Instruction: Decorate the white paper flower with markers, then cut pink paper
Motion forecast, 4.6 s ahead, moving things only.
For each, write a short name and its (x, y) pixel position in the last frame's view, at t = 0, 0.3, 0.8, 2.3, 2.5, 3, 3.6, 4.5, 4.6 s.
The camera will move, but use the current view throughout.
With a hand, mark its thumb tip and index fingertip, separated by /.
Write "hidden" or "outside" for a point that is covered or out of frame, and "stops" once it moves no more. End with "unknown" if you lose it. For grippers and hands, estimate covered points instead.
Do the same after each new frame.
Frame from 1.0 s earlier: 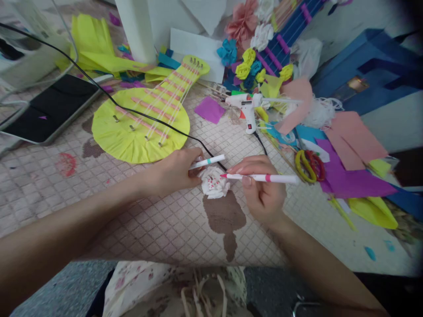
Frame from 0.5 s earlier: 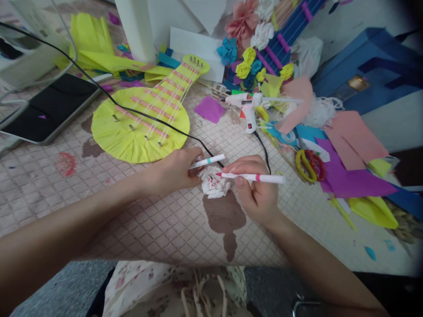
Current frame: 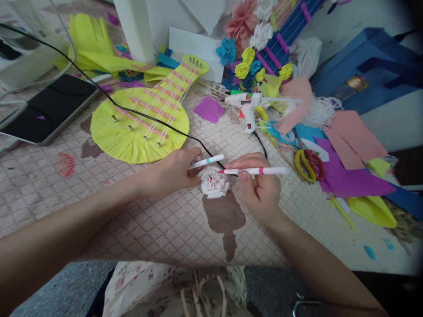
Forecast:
white marker with pink tip and band: (254, 171) (257, 169) (259, 165) (241, 176) (238, 178) (240, 183) (241, 185) (260, 172) (254, 169)
right hand: (241, 174)/(236, 170) (245, 171)/(240, 169) (248, 167)/(240, 166) (227, 181)/(221, 175) (226, 183)/(220, 177) (225, 189)/(219, 185) (227, 190)/(223, 188) (243, 175)/(239, 175) (243, 173)/(239, 174)

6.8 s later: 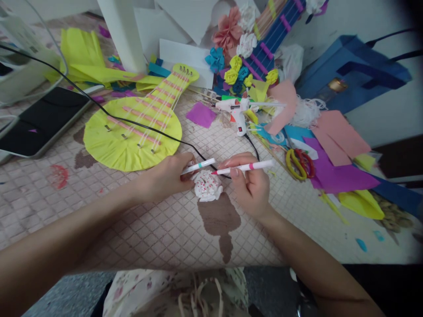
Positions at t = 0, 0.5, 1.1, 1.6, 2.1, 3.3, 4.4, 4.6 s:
white marker with pink tip and band: (243, 167) (243, 170) (260, 164) (242, 177) (239, 182) (232, 176) (231, 183) (235, 181)
white marker with teal-green tip and band: (198, 166) (198, 166) (194, 159) (193, 157) (197, 164) stops
left hand: (190, 181)/(190, 175) (189, 181)/(190, 175) (196, 172)/(188, 169) (197, 169)/(186, 171) (189, 180)/(190, 175) stops
right hand: (232, 171)/(227, 169) (233, 173)/(227, 172) (250, 163)/(242, 164) (231, 179)/(229, 180) (227, 183)/(224, 183) (222, 178)/(218, 176) (220, 184)/(216, 182) (225, 182)/(220, 180)

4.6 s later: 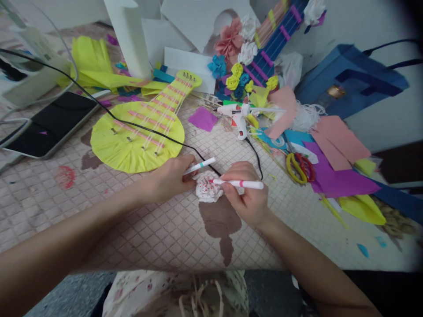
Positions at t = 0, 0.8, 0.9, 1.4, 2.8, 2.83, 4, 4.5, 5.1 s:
white marker with pink tip and band: (237, 183) (242, 178) (239, 181) (238, 180) (238, 165) (238, 165) (232, 162) (197, 146) (220, 182)
white marker with teal-green tip and band: (199, 166) (196, 163) (198, 165) (199, 166) (202, 164) (203, 165) (229, 184) (247, 161) (246, 172)
left hand: (193, 181)/(192, 177) (189, 179)/(190, 171) (190, 181)/(190, 174) (189, 180)/(190, 175) (214, 178)/(205, 191) (214, 179)/(208, 191) (223, 198)/(213, 189) (208, 167)/(210, 155) (208, 180)/(204, 186)
right hand: (226, 184)/(222, 182) (231, 180)/(228, 179) (229, 183)/(225, 181) (227, 182)/(223, 182) (231, 168)/(224, 167) (231, 167)/(224, 167) (238, 181)/(233, 181) (231, 172)/(222, 164) (233, 165)/(225, 175)

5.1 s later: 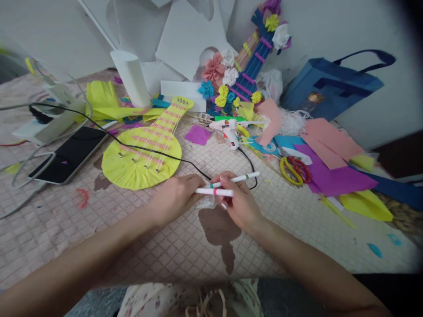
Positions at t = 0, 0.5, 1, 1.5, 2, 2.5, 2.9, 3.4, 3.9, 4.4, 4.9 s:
white marker with pink tip and band: (214, 191) (182, 153) (188, 164) (188, 167) (189, 166) (191, 168) stops
white marker with teal-green tip and band: (235, 180) (250, 166) (242, 165) (233, 166) (231, 168) (234, 168) (233, 168) (236, 169) (234, 172) (241, 171) (238, 175)
white paper flower with colored dots: (207, 202) (207, 202) (207, 202) (204, 193) stops
left hand: (203, 190)/(201, 196) (191, 167)/(190, 175) (194, 179)/(187, 182) (192, 185)/(191, 184) (193, 183)/(189, 184) (194, 183)/(189, 185) (194, 184)/(187, 184) (194, 183)/(185, 184) (195, 184)/(186, 184) (194, 185)/(185, 183) (195, 185)/(188, 185)
right hand: (223, 175)/(218, 184) (241, 161)/(242, 167) (232, 163)/(230, 166) (226, 167)/(224, 170) (225, 168)/(223, 172) (227, 168)/(225, 172) (226, 170)/(224, 173) (228, 170)/(226, 173) (228, 172)/(227, 176) (233, 170)/(232, 176) (230, 175)/(228, 181)

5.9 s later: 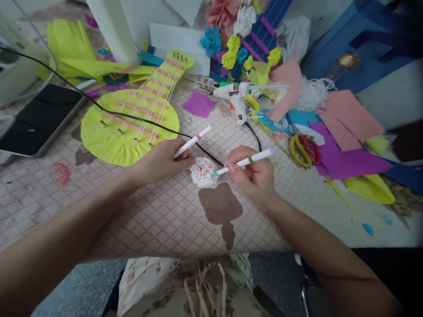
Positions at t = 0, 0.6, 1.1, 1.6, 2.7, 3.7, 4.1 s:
white marker with teal-green tip and band: (242, 163) (254, 171) (243, 181) (241, 184) (222, 184) (219, 178) (221, 177)
left hand: (194, 162)/(187, 162) (194, 162)/(186, 162) (195, 163)/(186, 162) (196, 163)/(187, 161) (196, 164)/(185, 162) (187, 174)/(187, 167) (187, 172)/(187, 167)
right hand: (232, 165)/(230, 171) (235, 172)/(234, 178) (227, 183)/(226, 186) (224, 185)/(221, 189) (212, 184)/(207, 186) (210, 178)/(203, 178) (212, 178)/(205, 177)

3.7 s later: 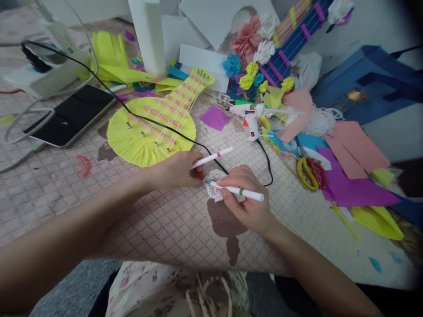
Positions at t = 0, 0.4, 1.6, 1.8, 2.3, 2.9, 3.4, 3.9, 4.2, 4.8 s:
white marker with pink tip and band: (211, 158) (211, 157) (212, 158) (211, 158) (211, 158) (211, 158) (209, 158) (208, 159) (207, 158) (203, 152)
white marker with teal-green tip and band: (235, 190) (237, 190) (254, 174) (248, 170) (253, 153) (247, 151) (251, 151) (247, 154) (250, 156) (270, 156)
right hand: (225, 189)/(220, 188) (228, 189)/(222, 188) (240, 174)/(236, 172) (239, 171)/(234, 169) (247, 152)/(243, 157) (241, 148)/(238, 154) (248, 146)/(244, 152) (246, 148)/(241, 155) (247, 150)/(244, 157) (267, 151)/(262, 157)

